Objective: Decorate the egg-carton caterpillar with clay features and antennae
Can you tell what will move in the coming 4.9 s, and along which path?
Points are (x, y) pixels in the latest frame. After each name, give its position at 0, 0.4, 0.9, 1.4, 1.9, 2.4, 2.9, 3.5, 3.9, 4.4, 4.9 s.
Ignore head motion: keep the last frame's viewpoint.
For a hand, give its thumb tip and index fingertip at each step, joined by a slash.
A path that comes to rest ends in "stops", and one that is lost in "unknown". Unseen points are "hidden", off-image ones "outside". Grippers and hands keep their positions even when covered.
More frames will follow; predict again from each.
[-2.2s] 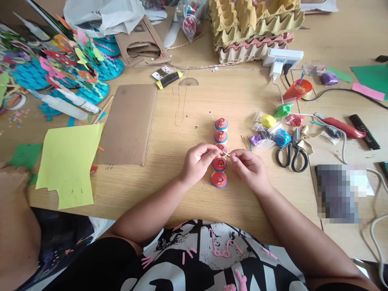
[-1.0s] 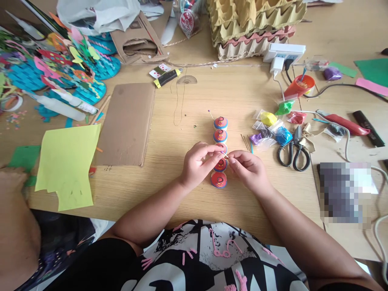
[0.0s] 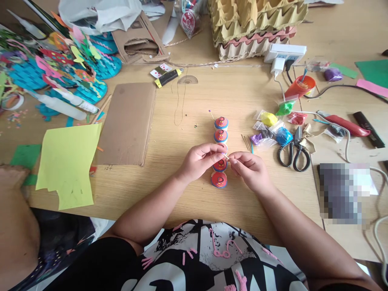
toothpick antenna with purple clay tip: (227, 157) (227, 157) (226, 151) (226, 153) (226, 157) (227, 156) (226, 157) (227, 157) (227, 157) (226, 159) (253, 137)
left hand: (225, 155)/(225, 153) (225, 156)/(225, 152) (217, 144)/(218, 146) (222, 149)/(225, 153) (224, 153)/(225, 155) (219, 149)/(225, 152) (223, 153)/(223, 154) (224, 153)/(225, 153) (224, 152)/(224, 154) (226, 155)/(225, 158) (206, 139)/(201, 129)
right hand: (229, 159)/(227, 163) (229, 159)/(227, 163) (232, 156)/(229, 160) (231, 158)/(228, 162) (229, 160)/(226, 162) (230, 158)/(228, 162) (229, 159)/(226, 162) (230, 159)/(227, 163) (230, 158)/(227, 162) (227, 162)/(225, 167) (251, 137)/(250, 142)

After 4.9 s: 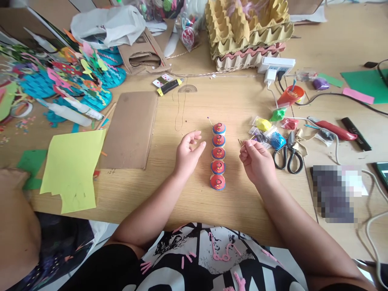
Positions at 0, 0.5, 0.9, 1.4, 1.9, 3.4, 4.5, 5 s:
toothpick antenna with purple clay tip: (247, 141) (240, 120) (238, 120) (236, 121) (235, 122) stops
left hand: (204, 143)/(200, 134) (207, 135)/(206, 110) (213, 138)/(218, 114) (214, 136)/(220, 114) (213, 135)/(220, 117) (213, 135)/(220, 125) stops
right hand: (245, 141)/(245, 146) (233, 119)/(235, 125) (231, 123)/(234, 126) (231, 126)/(232, 127) (230, 126)/(232, 127) (229, 127)/(230, 128) (227, 127)/(228, 126) (227, 129)/(228, 125)

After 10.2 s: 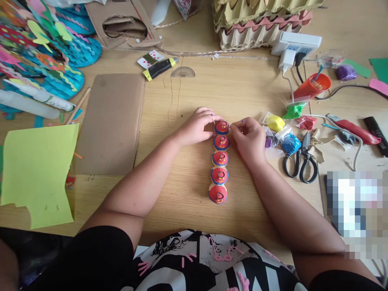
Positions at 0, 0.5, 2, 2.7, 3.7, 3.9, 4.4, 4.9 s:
left hand: (215, 134)/(223, 122) (215, 134)/(223, 122) (215, 134)/(224, 122) (214, 134)/(223, 120) (200, 127)/(215, 107) (193, 110)/(196, 95) (210, 160)/(214, 155) (207, 158)/(207, 156)
right hand: (232, 126)/(234, 129) (231, 126)/(234, 129) (232, 126)/(235, 124) (230, 131)/(234, 123) (247, 126)/(260, 103) (274, 117)/(289, 93) (277, 151)/(275, 148) (260, 152)/(258, 148)

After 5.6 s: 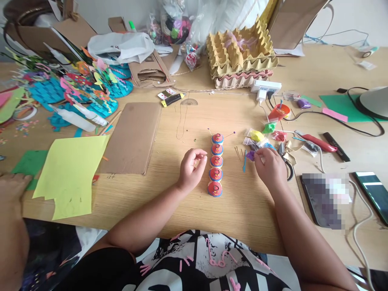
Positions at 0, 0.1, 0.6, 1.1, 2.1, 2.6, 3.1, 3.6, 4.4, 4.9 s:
small clear bag of purple clay: (250, 155) (250, 156) (225, 180) (226, 176) (228, 175) (232, 177) (229, 172) (228, 170) (227, 175) (227, 177)
left hand: (205, 156)/(205, 155) (205, 157)/(205, 156) (227, 188)/(226, 174) (224, 182)/(222, 174) (226, 180)/(226, 175) (227, 184)/(224, 180) (223, 177)/(227, 173) (211, 171)/(218, 172) (223, 176)/(224, 175) (228, 184)/(226, 179)
right hand: (257, 154)/(255, 156) (255, 156)/(254, 157) (227, 176)/(229, 178) (235, 191)/(228, 161) (227, 179)/(225, 181) (227, 186)/(226, 174) (229, 178)/(231, 173) (235, 175)/(238, 170) (231, 178)/(234, 179) (229, 179)/(231, 177)

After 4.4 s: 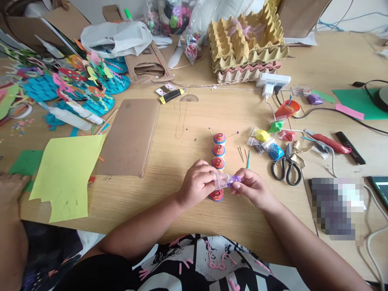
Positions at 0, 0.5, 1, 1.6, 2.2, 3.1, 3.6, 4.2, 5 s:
small clear bag of purple clay: (229, 180) (229, 183) (229, 184) (230, 185) (231, 187) (231, 187) (248, 172) (263, 159) hidden
left hand: (224, 181)/(226, 180) (230, 190)/(227, 184) (228, 187)/(224, 186) (227, 188)/(227, 184) (229, 191)/(225, 190) (225, 185)/(224, 188) (216, 173)/(216, 174) (216, 172)/(216, 173) (212, 167)/(218, 164)

